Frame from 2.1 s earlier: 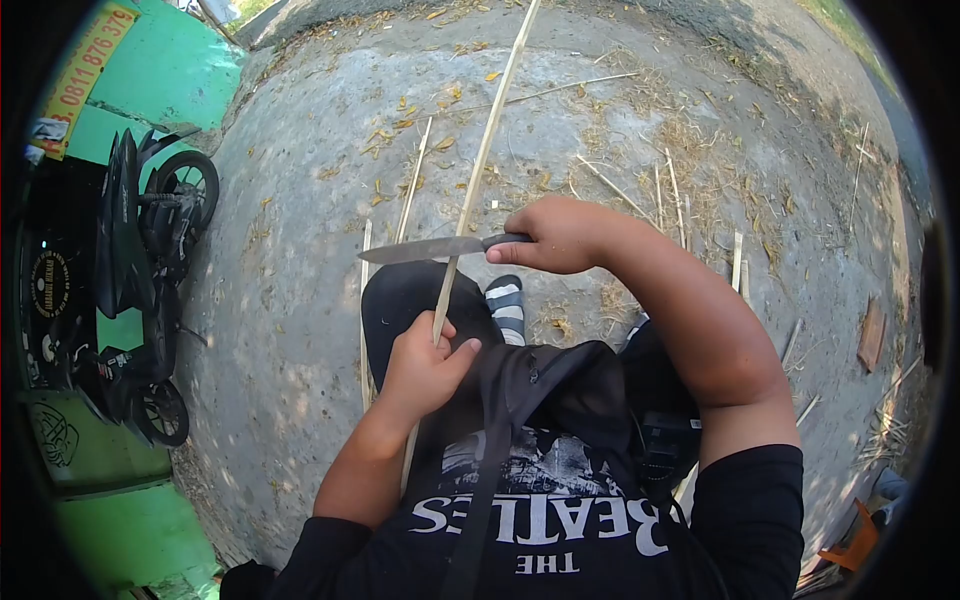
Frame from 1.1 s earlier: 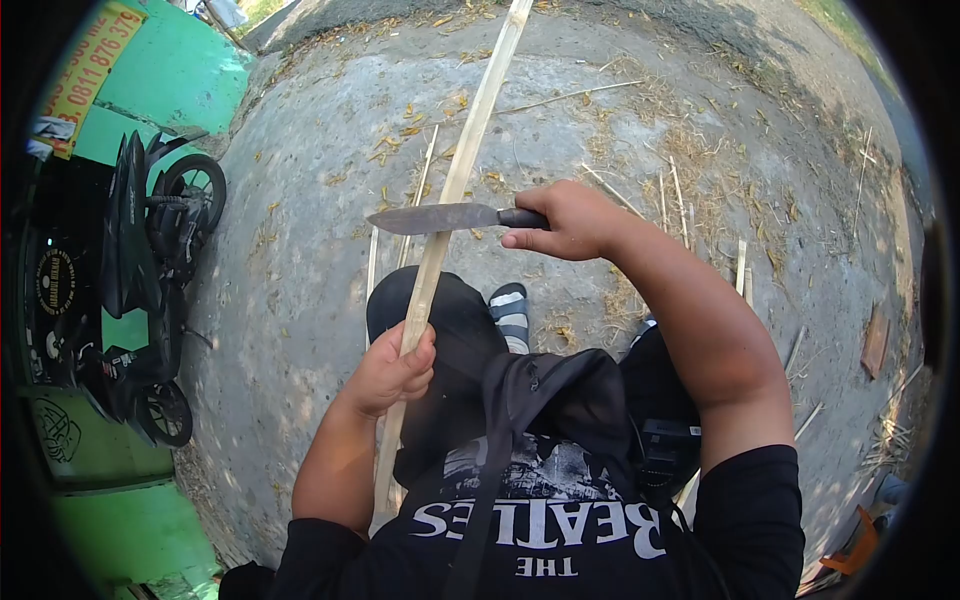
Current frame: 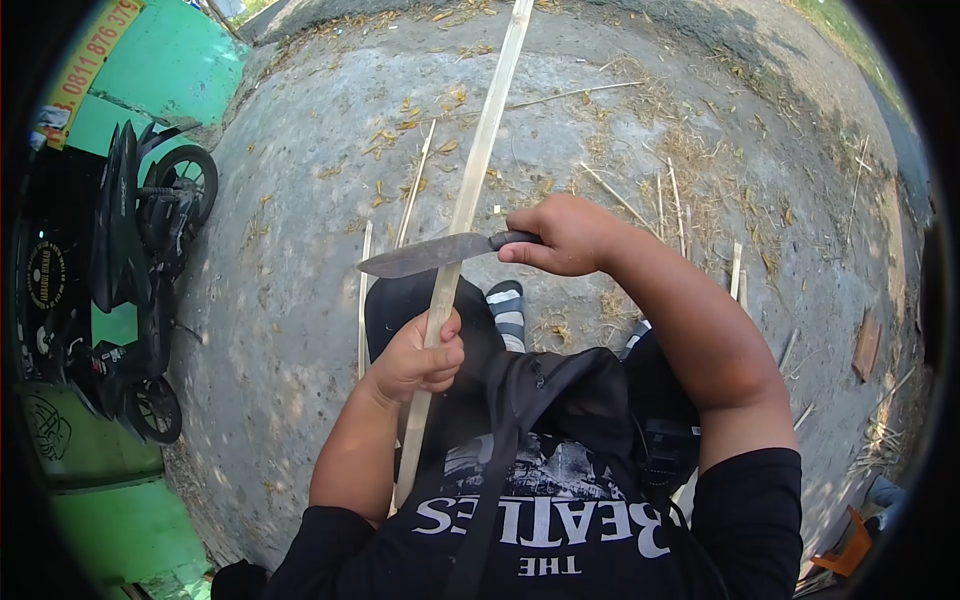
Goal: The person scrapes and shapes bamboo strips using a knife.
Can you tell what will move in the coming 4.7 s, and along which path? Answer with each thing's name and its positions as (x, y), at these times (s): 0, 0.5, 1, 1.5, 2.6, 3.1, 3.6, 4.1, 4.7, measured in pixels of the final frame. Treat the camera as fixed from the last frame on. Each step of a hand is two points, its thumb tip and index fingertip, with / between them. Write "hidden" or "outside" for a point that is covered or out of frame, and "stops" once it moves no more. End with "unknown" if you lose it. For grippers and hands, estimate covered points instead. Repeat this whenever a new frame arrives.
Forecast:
black-handled knife: (453, 249) (453, 239) (458, 232) (454, 243) (475, 178) (526, 92) (616, 68) (617, 63) (496, 127)
long bamboo strip: (454, 243) (454, 254) (470, 250) (445, 257) (445, 250) (445, 244) (483, 244) (483, 239) (469, 236)
left hand: (457, 347)/(441, 336) (462, 359)/(441, 336) (465, 368)/(446, 338) (452, 365)/(434, 337) (410, 328)/(424, 355) (385, 334)/(411, 377) (422, 376)/(430, 399) (458, 376)/(451, 348) (468, 304)/(465, 300)
right hand: (499, 260)/(526, 245) (505, 231)/(534, 228) (511, 227)/(537, 224) (510, 240)/(536, 220) (523, 210)/(554, 196) (547, 170)/(553, 174) (545, 152)/(575, 161) (534, 171)/(571, 168) (533, 188)/(555, 178)

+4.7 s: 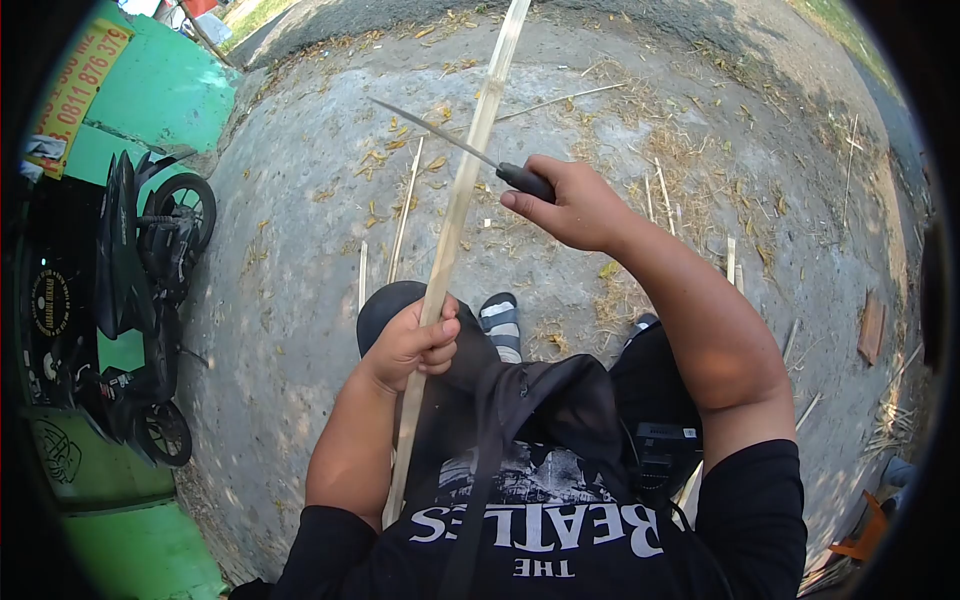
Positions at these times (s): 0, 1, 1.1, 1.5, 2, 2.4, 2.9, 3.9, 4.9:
black-handled knife: (465, 147) (439, 232) (442, 235) (451, 215) (446, 219) (459, 213) (466, 193) (477, 192) (467, 194)
long bamboo strip: (446, 255) (442, 268) (444, 271) (449, 271) (447, 267) (455, 270) (456, 267) (460, 270) (458, 275)
left hand: (448, 321)/(447, 317) (468, 329)/(446, 315) (473, 331)/(450, 315) (477, 332)/(454, 316) (473, 337)/(453, 316) (476, 344)/(460, 322) (472, 346)/(458, 320) (472, 354)/(461, 325) (471, 360)/(461, 328)
right hand: (504, 204)/(528, 192) (485, 253)/(516, 239) (488, 253)/(519, 239) (492, 243)/(520, 231) (489, 244)/(517, 232) (503, 233)/(530, 224) (505, 228)/(532, 218) (535, 209)/(541, 204) (533, 205)/(538, 202)

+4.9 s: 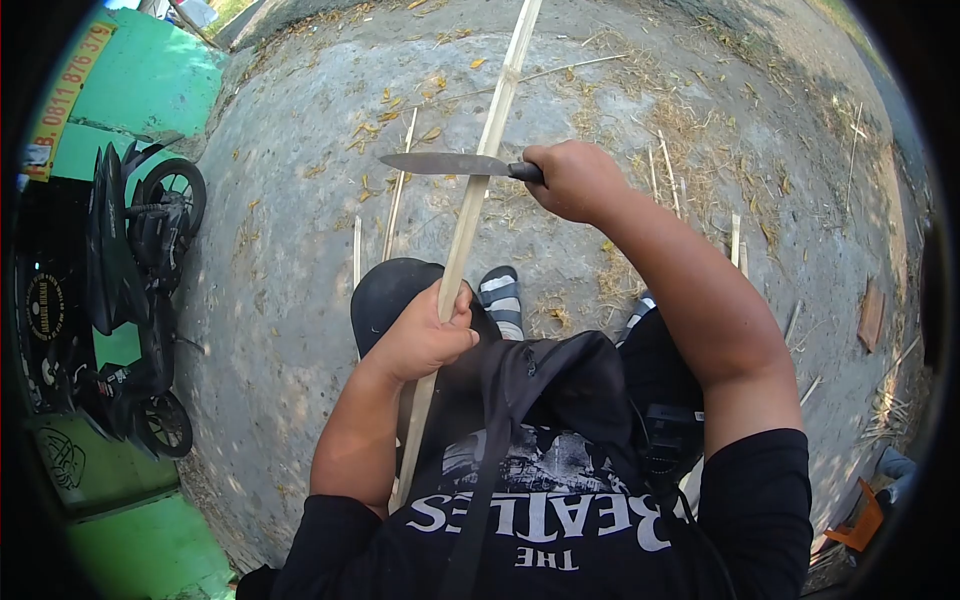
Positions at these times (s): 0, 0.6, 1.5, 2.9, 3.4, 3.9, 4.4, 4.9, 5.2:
black-handled knife: (468, 163) (486, 166) (462, 172) (450, 163) (449, 164) (444, 176) (434, 207) (425, 225) (453, 175)
long bamboo strip: (461, 250) (469, 250) (446, 249) (424, 249) (423, 251) (428, 254) (433, 255) (425, 258) (426, 257)
left hand: (476, 341)/(464, 308) (474, 351)/(463, 319) (459, 378)/(444, 347) (401, 285)/(428, 322) (400, 281)/(426, 319) (410, 286)/(430, 325) (419, 283)/(438, 320) (409, 281)/(429, 316) (405, 282)/(424, 317)
right hand: (539, 175)/(544, 171) (537, 170)/(545, 167) (522, 179)/(532, 171) (507, 195)/(524, 174) (507, 189)/(526, 175) (503, 197)/(526, 183) (489, 217)/(508, 199) (480, 240)/(503, 217) (496, 206)/(523, 193)

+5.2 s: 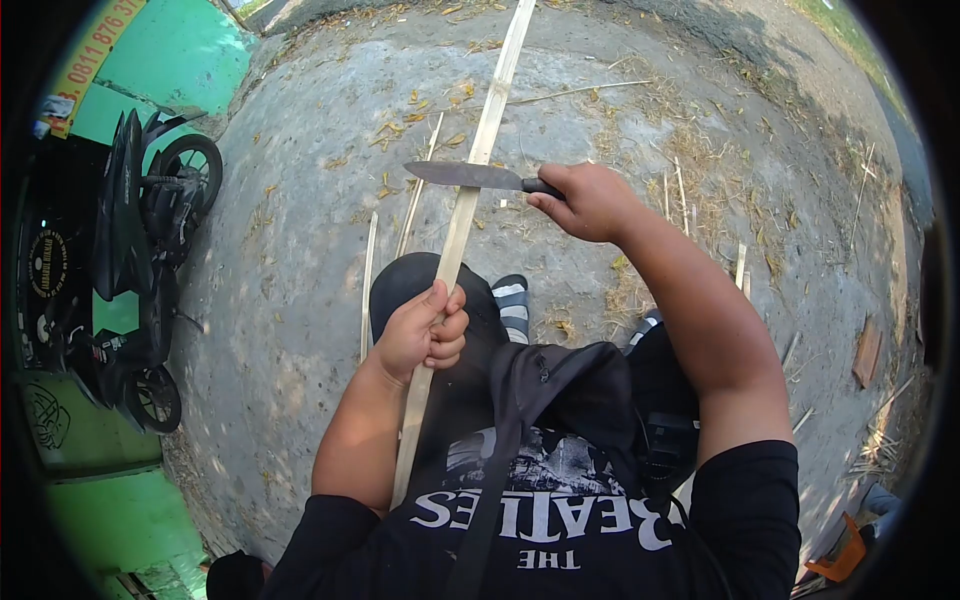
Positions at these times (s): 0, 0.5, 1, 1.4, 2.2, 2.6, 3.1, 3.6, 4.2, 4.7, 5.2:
black-handled knife: (486, 177) (457, 221) (451, 227) (471, 199) (514, 141) (516, 134) (509, 135) (494, 154) (459, 221) (461, 191) (451, 243)
right hand: (524, 210)/(550, 201) (509, 236)/(531, 218) (512, 234)/(534, 219) (520, 222)/(546, 209) (543, 179)/(565, 180) (543, 176)/(564, 181) (542, 176)/(564, 178) (539, 190)/(561, 182) (513, 239)/(534, 220) (509, 226)/(535, 214) (506, 256)/(530, 235)

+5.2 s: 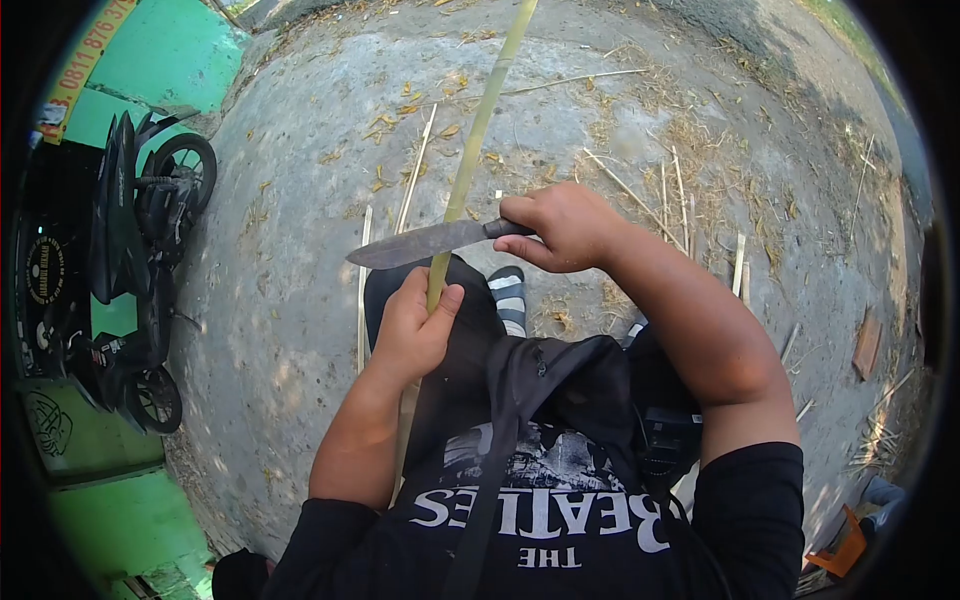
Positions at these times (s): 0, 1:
right hand: (499, 249)/(524, 227) (497, 230)/(523, 217)

